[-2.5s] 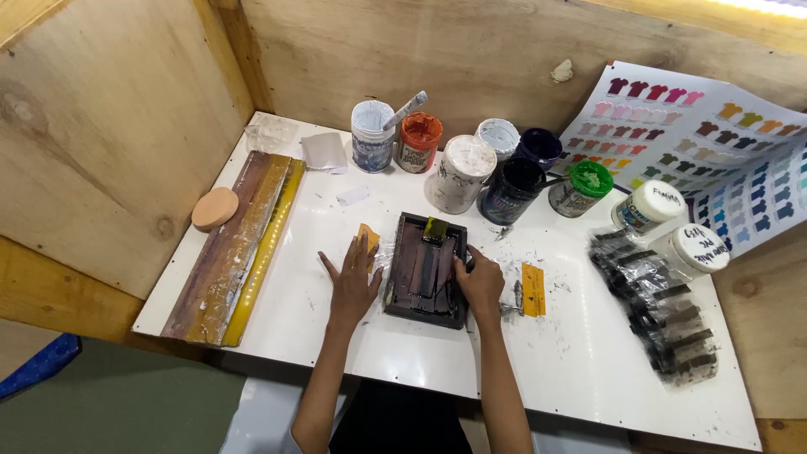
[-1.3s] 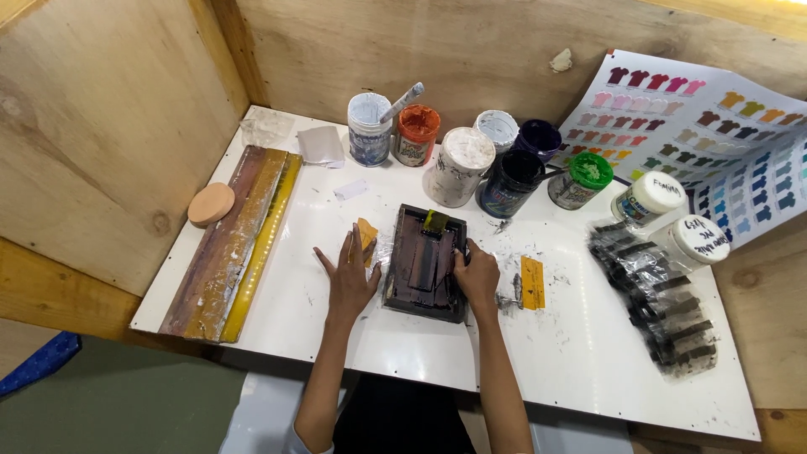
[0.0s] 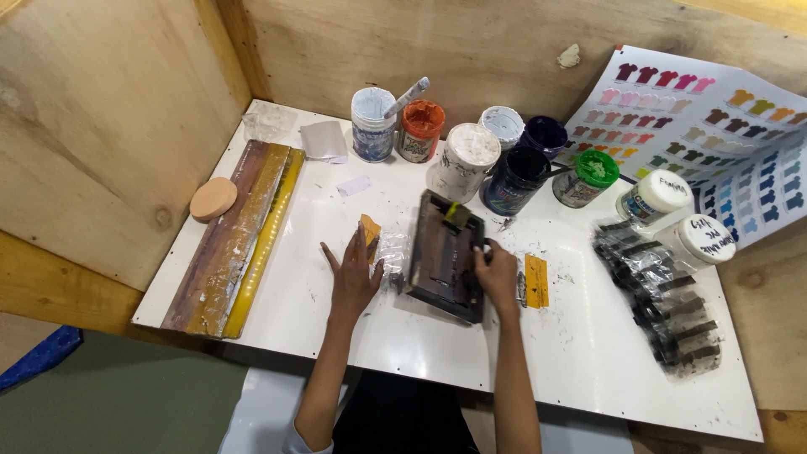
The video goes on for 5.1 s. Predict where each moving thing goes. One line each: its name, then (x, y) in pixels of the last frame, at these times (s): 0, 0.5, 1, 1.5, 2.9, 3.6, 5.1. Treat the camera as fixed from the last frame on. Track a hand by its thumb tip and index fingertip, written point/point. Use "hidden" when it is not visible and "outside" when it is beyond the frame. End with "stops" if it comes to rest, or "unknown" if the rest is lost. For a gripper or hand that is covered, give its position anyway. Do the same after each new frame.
small black wooden printing screen: (445, 259) (518, 283) (477, 270) (475, 269) stops
small yellow-green squeegee: (458, 216) (458, 216) (458, 216) (458, 216) (475, 238) (481, 252) (476, 233)
left hand: (380, 260)/(366, 227) (376, 258)/(362, 226) (374, 257)/(361, 227) (371, 258)/(362, 226) (490, 319)/(452, 270) (486, 317)/(448, 270) (485, 315)/(457, 288)
right hand: (472, 251)/(480, 244) (556, 273)/(563, 266) (509, 256)/(517, 248) (503, 254)/(510, 245) (478, 235)/(484, 222) (482, 239)/(478, 230) (483, 227)/(475, 225)

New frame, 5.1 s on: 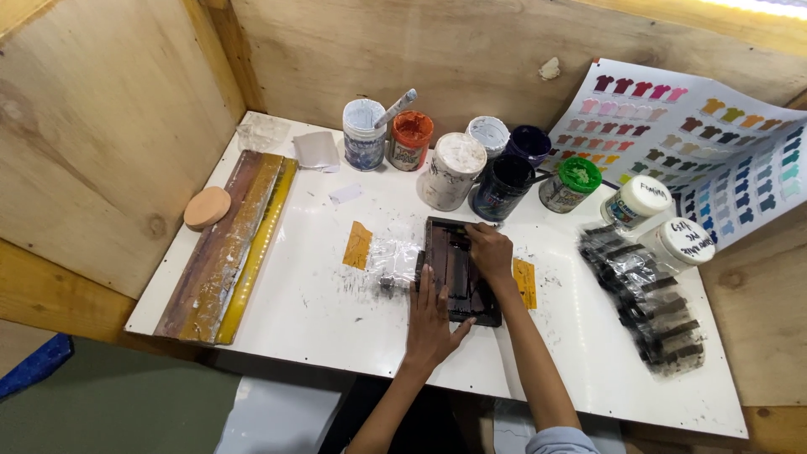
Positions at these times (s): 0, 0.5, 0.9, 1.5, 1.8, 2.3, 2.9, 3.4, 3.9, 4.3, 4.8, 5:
small yellow-green squeegee: (462, 236) (458, 254) (457, 280) (457, 298) (460, 289) (466, 289) (464, 297) (462, 299) (460, 293) (460, 271) (460, 254) (459, 248)
right hand: (473, 233)/(465, 231) (469, 256)/(459, 253) (472, 281)/(461, 277) (473, 302)/(459, 295) (478, 291)/(466, 285) (482, 285)/(471, 279) (478, 300)/(471, 291) (474, 304)/(466, 290) (472, 297)/(469, 285) (471, 275)/(467, 262) (467, 256)/(466, 245) (468, 251)/(466, 240)

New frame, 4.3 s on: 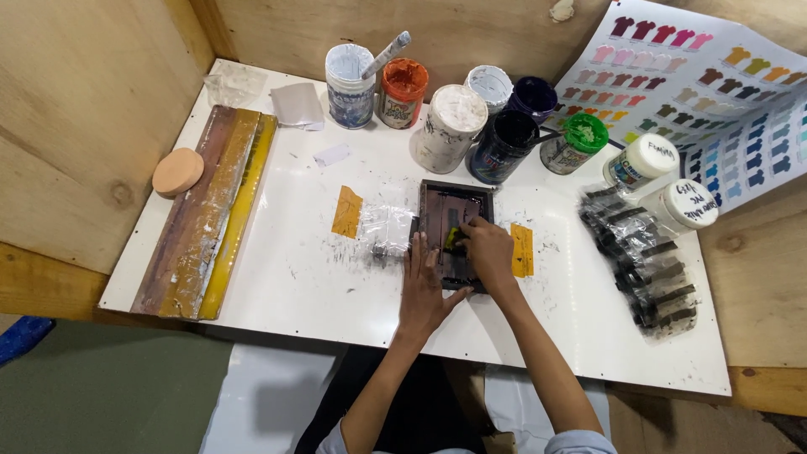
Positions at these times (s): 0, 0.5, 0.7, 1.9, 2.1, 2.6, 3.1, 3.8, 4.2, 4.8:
small yellow-green squeegee: (454, 238) (454, 220) (453, 213) (456, 206) (461, 200) (458, 202) (454, 209) (450, 236) (450, 251) (454, 258)
right hand: (465, 242)/(461, 228) (461, 222)/(460, 211) (463, 216)/(461, 205) (465, 206)/(462, 199) (471, 199)/(470, 191) (467, 202)/(465, 191) (468, 217)/(456, 211) (468, 240)/(454, 234) (467, 255)/(454, 249) (475, 262)/(460, 256)

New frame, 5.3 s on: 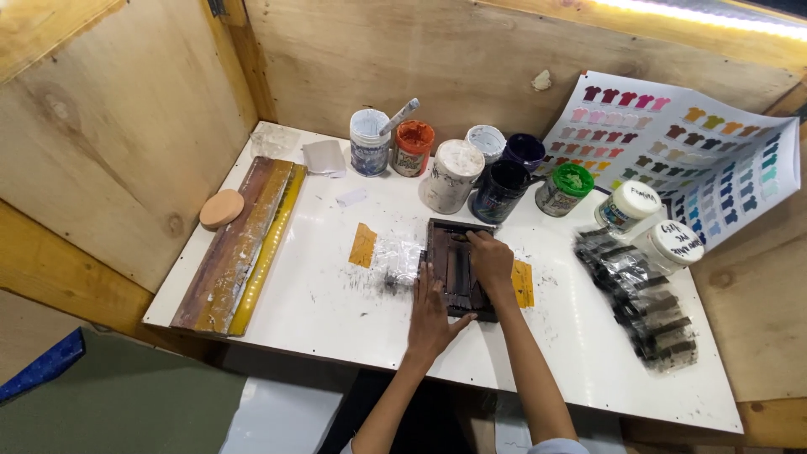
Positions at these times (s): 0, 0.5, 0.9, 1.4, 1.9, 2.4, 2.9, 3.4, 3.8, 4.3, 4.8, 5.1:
small yellow-green squeegee: (462, 237) (455, 242) (455, 258) (453, 277) (453, 292) (456, 302) (469, 258) (459, 239) (457, 250) (457, 289) (465, 258) (457, 239)
right hand: (475, 241)/(466, 234) (469, 247)/(458, 242) (469, 265)/(458, 259) (470, 282)/(459, 278) (470, 299)/(458, 292) (469, 310)/(457, 300) (482, 268)/(473, 260) (470, 236)/(463, 231) (472, 256)/(463, 251) (476, 294)/(463, 290) (478, 260)/(470, 253) (469, 238)/(461, 232)

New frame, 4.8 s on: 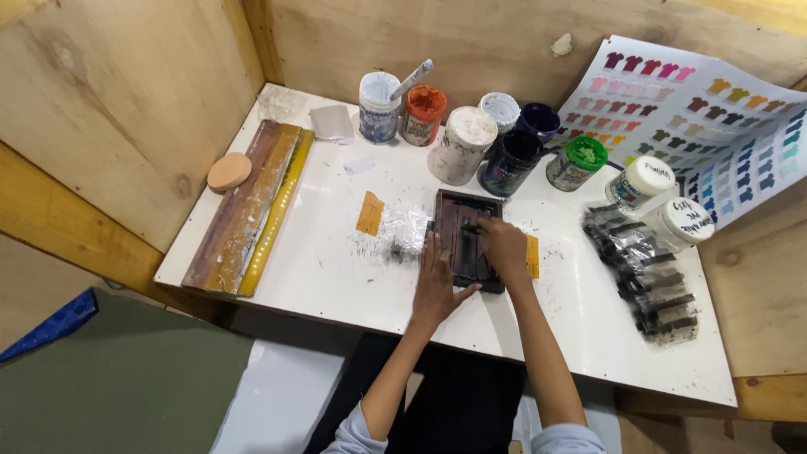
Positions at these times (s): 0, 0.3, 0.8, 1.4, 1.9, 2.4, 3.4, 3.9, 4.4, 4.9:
small yellow-green squeegee: (472, 228) (464, 209) (466, 237) (464, 273) (478, 205) (468, 224) (481, 212) (462, 209) (458, 251) (473, 226)
right hand: (484, 231)/(477, 223) (476, 208)/(468, 203) (477, 241)/(467, 233) (478, 281)/(464, 273) (488, 210)/(481, 205) (485, 234)/(473, 228) (491, 218)/(486, 210) (474, 218)/(461, 210) (479, 260)/(463, 253) (489, 232)/(478, 225)

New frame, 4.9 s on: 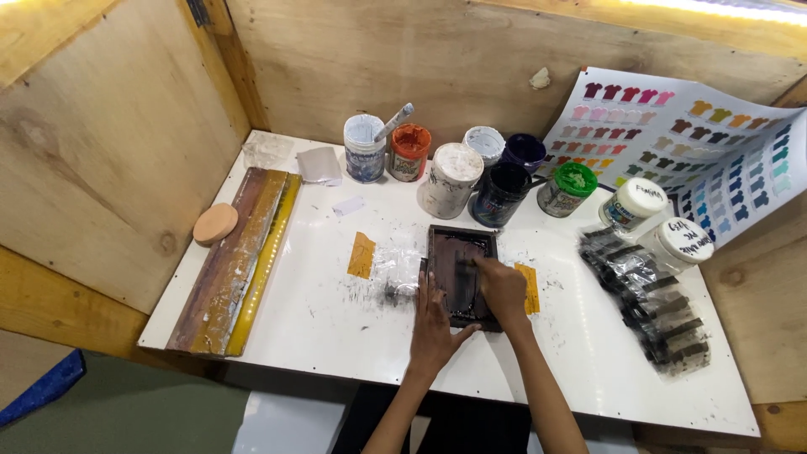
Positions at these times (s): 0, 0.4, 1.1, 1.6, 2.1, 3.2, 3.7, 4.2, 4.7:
small black wooden printing screen: (463, 277) (462, 278) (462, 277) (463, 278) (464, 278) (464, 278) (475, 277) (437, 276) (387, 267)
small yellow-green squeegee: (468, 265) (464, 254) (463, 311) (481, 259) (470, 240) stops
left hand: (477, 325)/(445, 297) (480, 325)/(442, 282) (468, 327)/(443, 291) (473, 327)/(441, 288) (357, 272)/(339, 258) (365, 283)/(371, 261) (362, 285)/(371, 263) (351, 274)/(353, 256) (350, 281)/(343, 256)
right hand: (485, 268)/(473, 261) (480, 263)/(468, 248) (477, 315)/(464, 307) (489, 262)/(487, 251) (482, 236)/(492, 228) (493, 259)/(499, 250) (500, 257)/(507, 248) (465, 257)/(470, 247) (420, 247)/(427, 237)

